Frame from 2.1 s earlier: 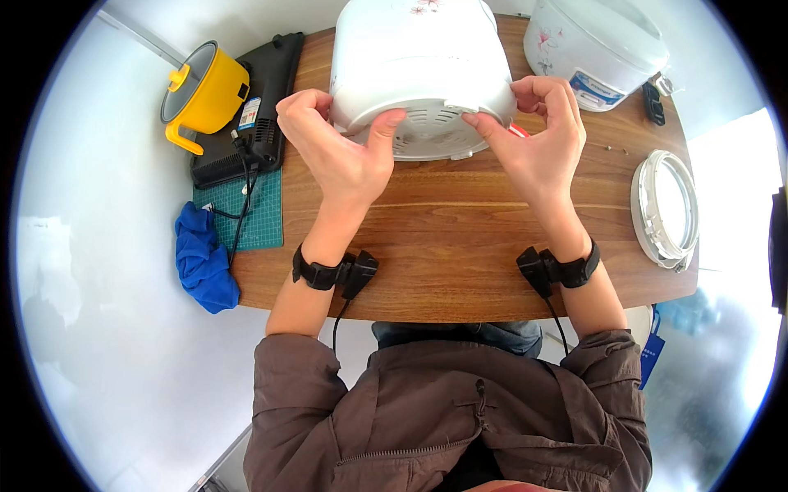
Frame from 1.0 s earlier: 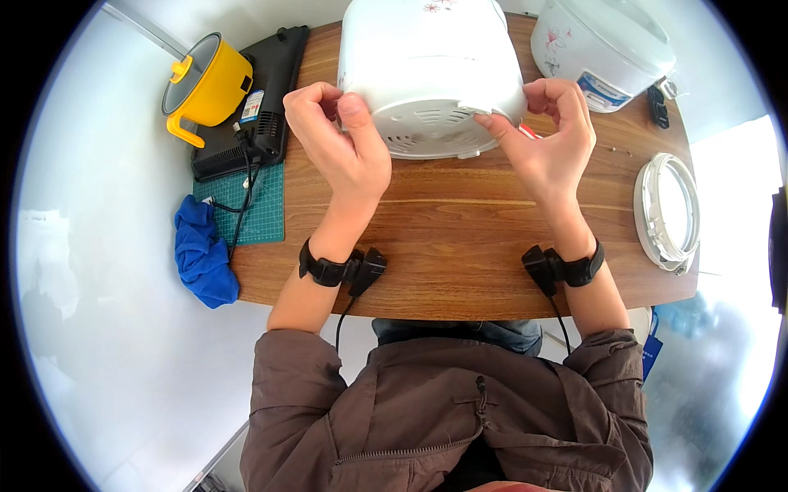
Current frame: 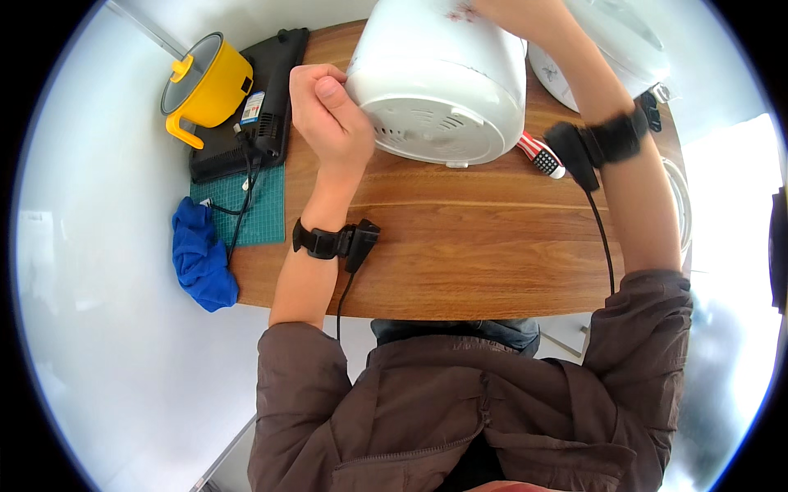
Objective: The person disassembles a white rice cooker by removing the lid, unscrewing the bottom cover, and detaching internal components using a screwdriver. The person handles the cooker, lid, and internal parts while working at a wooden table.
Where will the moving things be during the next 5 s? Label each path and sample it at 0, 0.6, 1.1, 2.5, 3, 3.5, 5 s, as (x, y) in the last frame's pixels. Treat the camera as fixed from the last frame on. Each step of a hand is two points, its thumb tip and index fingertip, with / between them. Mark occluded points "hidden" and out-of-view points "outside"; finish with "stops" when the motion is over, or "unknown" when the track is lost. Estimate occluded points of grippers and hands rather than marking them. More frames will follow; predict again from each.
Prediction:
white floral rice cooker body: (443, 59) (463, 62) (460, 62) (505, 88) (482, 81) (449, 62) (442, 61)
round white vented bottom cover: (433, 128) (462, 134) (457, 136) (477, 149) (464, 147) (445, 132) (420, 141)
left hand: (328, 76)/(341, 79) (392, 59)/(382, 70) (374, 64)/(374, 73) (456, 57)/(442, 51) (441, 64)/(435, 59) (336, 103)/(331, 84) (422, 136)/(350, 84)
right hand: outside outside/(472, 9) outside/(465, 8) outside/(473, 5) outside/(459, 7) outside (535, 23)/(507, 34)

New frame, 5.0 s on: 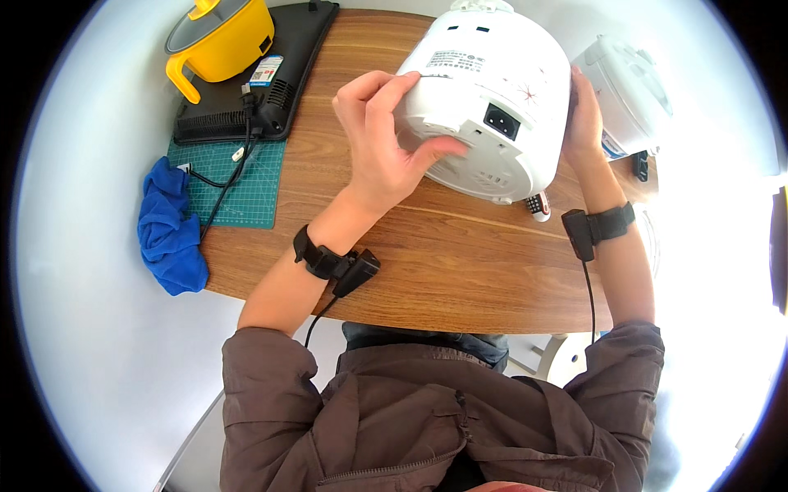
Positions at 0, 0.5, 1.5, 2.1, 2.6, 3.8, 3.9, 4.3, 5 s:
white floral rice cooker body: (492, 80) (509, 81) (509, 89) (511, 88) (507, 89) (511, 88) (510, 87) (494, 86) (491, 113)
round white vented bottom cover: (468, 154) (492, 167) (495, 171) (496, 170) (495, 176) (494, 175) (491, 176) (481, 171) (502, 327)
left hand: (466, 149)/(414, 74) (490, 166)/(457, 89) (458, 92)/(439, 90) (455, 97)/(436, 97) (449, 90)/(424, 96) (457, 97)/(420, 98) (457, 94)/(424, 101) (441, 75)/(412, 113) (298, 397)/(290, 277)
right hand: (578, 70)/(547, 70) (510, 7)/(520, 35) (503, 8)/(529, 46) (497, 5)/(526, 41) (496, 7)/(519, 39) (490, 6)/(514, 35) (495, 7)/(517, 34) (485, 10)/(511, 36) (524, 18)/(534, 49)

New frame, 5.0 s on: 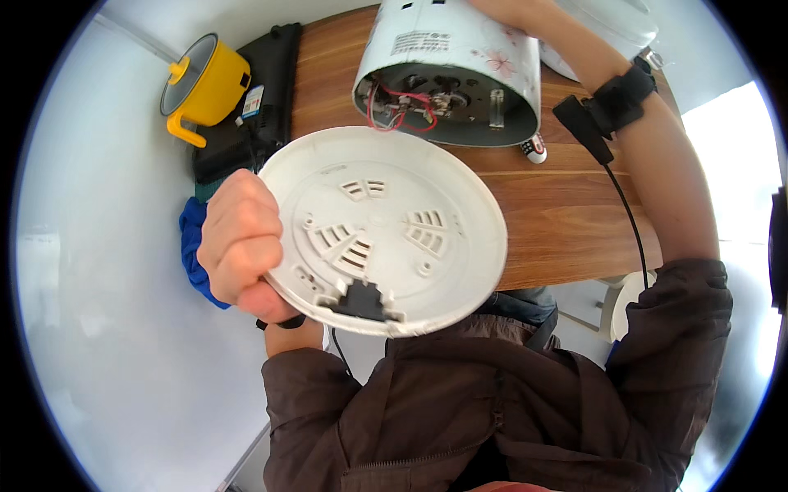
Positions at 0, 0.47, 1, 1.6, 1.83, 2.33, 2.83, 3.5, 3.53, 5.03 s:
white floral rice cooker body: (451, 68) (444, 74) (485, 8) (610, 32) outside (521, 1) (426, 83) (405, 92) (404, 91) (402, 77)
round white vented bottom cover: (379, 231) (370, 289) (531, 229) (574, 143) (422, 36) hidden hidden outside stops
stars-and-stripes screwdriver: (533, 146) (533, 146) (533, 146) (533, 146) (533, 146) (533, 146) (533, 146) (533, 146) (533, 146) (685, 35)
left hand: (254, 325)/(271, 247) (205, 323)/(259, 271) (508, 325)/(464, 254) (562, 222)/(553, 207) (441, 82)/(424, 75) (445, 59)/(448, 39) (311, 47)/(374, 33) (296, 94)/(340, 72) (297, 93)/(341, 71) (303, 99)/(325, 78)

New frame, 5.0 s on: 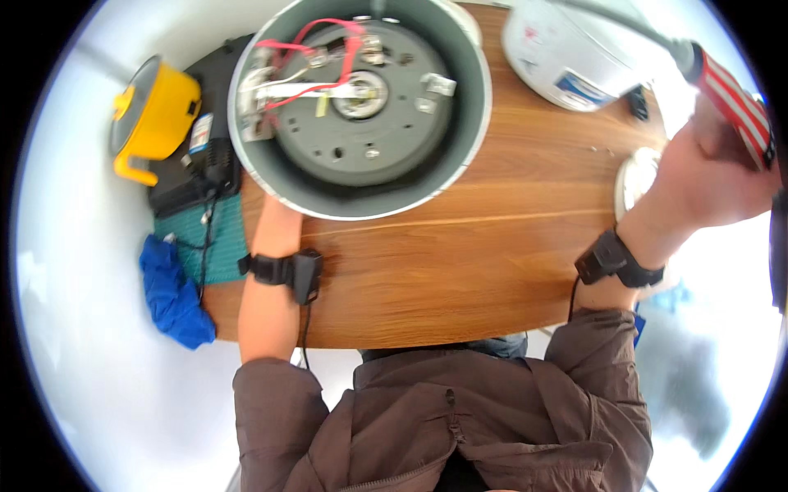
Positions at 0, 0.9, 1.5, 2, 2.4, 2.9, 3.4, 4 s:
white floral rice cooker body: (361, 101) (376, 94) (378, 90) (374, 91) (381, 90) (377, 92) stops
stars-and-stripes screwdriver: (720, 92) (391, 151) (382, 163) (326, 183) (206, 142) (383, 69) (374, 85) (341, 132)
left hand: (250, 133)/(274, 105) (279, 112)/(296, 91) (280, 107)/(300, 88) (276, 108)/(298, 87) (278, 107)/(305, 89) (282, 112)/(302, 93) stops

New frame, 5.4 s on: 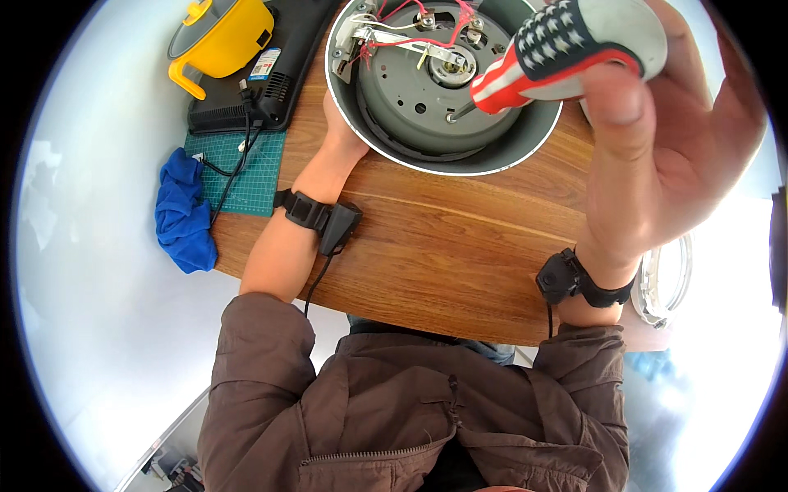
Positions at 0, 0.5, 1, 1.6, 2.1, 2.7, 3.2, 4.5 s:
stars-and-stripes screwdriver: (548, 59) (556, 70) (549, 76) (540, 86) (536, 72) (539, 87) (563, 94) (635, 124)
right hand: (514, 162)/(547, 10) (525, 166)/outside (554, 163)/outside (523, 172)/(581, 1) (541, 157)/outside (584, 166)/(599, 4) (581, 138)/outside (570, 241)/(607, 161)

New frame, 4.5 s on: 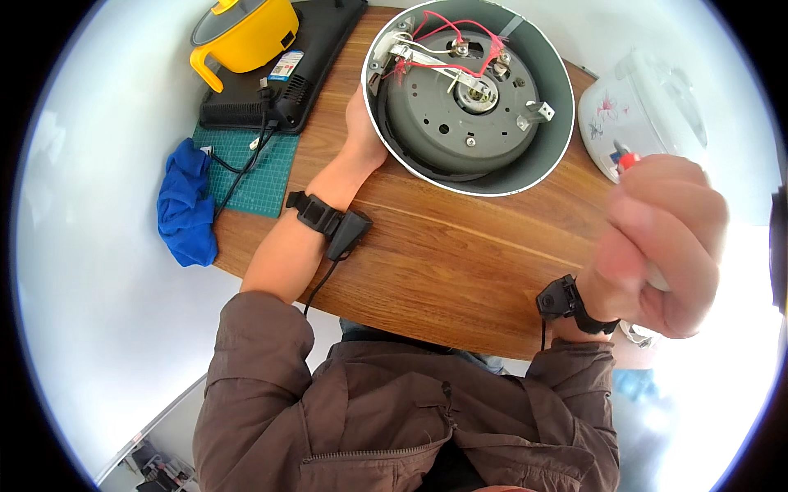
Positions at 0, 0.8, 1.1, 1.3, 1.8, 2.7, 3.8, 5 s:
stars-and-stripes screwdriver: (630, 164) (495, 148) (594, 223) (593, 224) (587, 223) (499, 146) (598, 185) (586, 156)
right hand: (576, 251)/(607, 190) (481, 144)/(490, 143) (481, 145)/(488, 143) (489, 150)/(488, 143) (487, 152)/(483, 137) (491, 146)/(497, 135) (488, 151)/(485, 143) (642, 183)/(699, 147)

